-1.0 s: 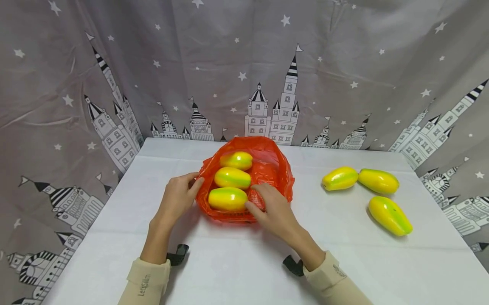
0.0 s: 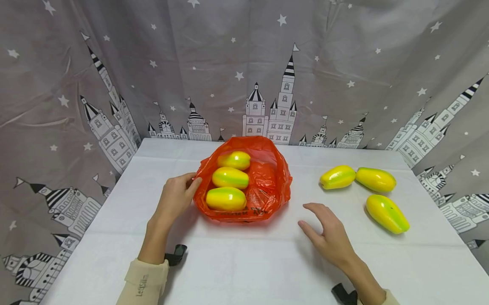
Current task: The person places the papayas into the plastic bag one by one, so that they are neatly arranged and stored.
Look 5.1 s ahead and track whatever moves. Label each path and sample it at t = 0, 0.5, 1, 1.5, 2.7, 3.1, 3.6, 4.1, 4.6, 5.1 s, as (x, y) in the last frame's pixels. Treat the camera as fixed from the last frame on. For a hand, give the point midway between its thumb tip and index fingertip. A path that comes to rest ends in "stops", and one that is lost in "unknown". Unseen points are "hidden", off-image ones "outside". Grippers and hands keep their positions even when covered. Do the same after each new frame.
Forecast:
yellow-green papaya: (387, 214) (387, 214) (385, 213) (386, 212) (383, 213) (381, 213) (375, 209) (358, 203) (329, 199) (288, 186)
right hand: (292, 215) (330, 212) (367, 208) (371, 208) (374, 209) (372, 209) (364, 204) (347, 199) (320, 197) (280, 185)

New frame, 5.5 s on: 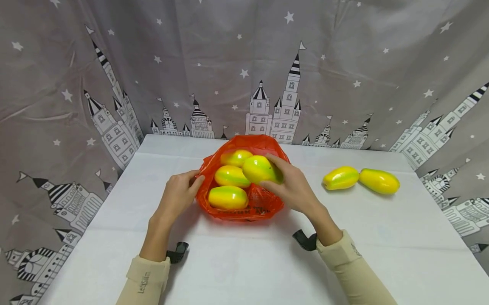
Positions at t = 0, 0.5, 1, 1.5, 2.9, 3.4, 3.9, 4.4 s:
right hand: (252, 169) (247, 160) (253, 160) (257, 162) (252, 161) (254, 162) (261, 163) (273, 169)

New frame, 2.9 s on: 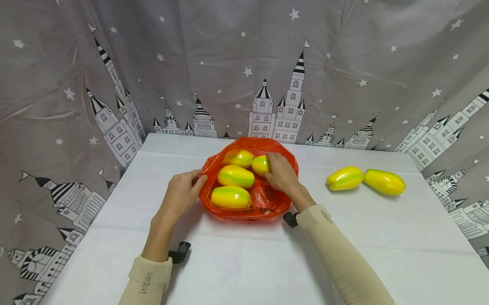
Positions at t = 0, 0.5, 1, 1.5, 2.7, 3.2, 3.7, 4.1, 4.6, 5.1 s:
right hand: (255, 161) (257, 161) (265, 163) (276, 169) (320, 180) (335, 179) stops

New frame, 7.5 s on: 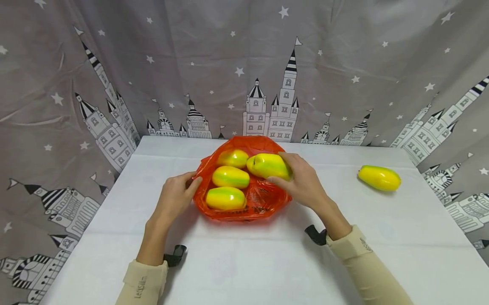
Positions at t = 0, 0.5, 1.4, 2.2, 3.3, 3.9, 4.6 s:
yellow-green papaya: (270, 167) (262, 172) (265, 179) stops
right hand: (263, 166) (251, 169) (255, 179) (253, 180) (270, 175) (321, 178) (357, 178)

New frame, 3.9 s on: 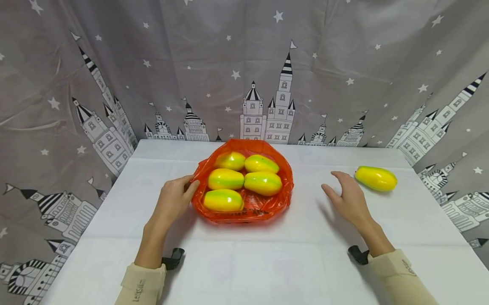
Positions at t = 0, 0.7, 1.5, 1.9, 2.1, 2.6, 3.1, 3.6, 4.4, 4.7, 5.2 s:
yellow-green papaya: (376, 179) (373, 178) (375, 178) (376, 179) (376, 178) (363, 178) (335, 174) (300, 179) (257, 191) (256, 195) (259, 200)
right hand: (318, 179) (353, 179) (368, 178) (369, 178) (369, 178) (355, 178) (327, 176) (292, 180) (250, 191) (250, 196) (253, 199)

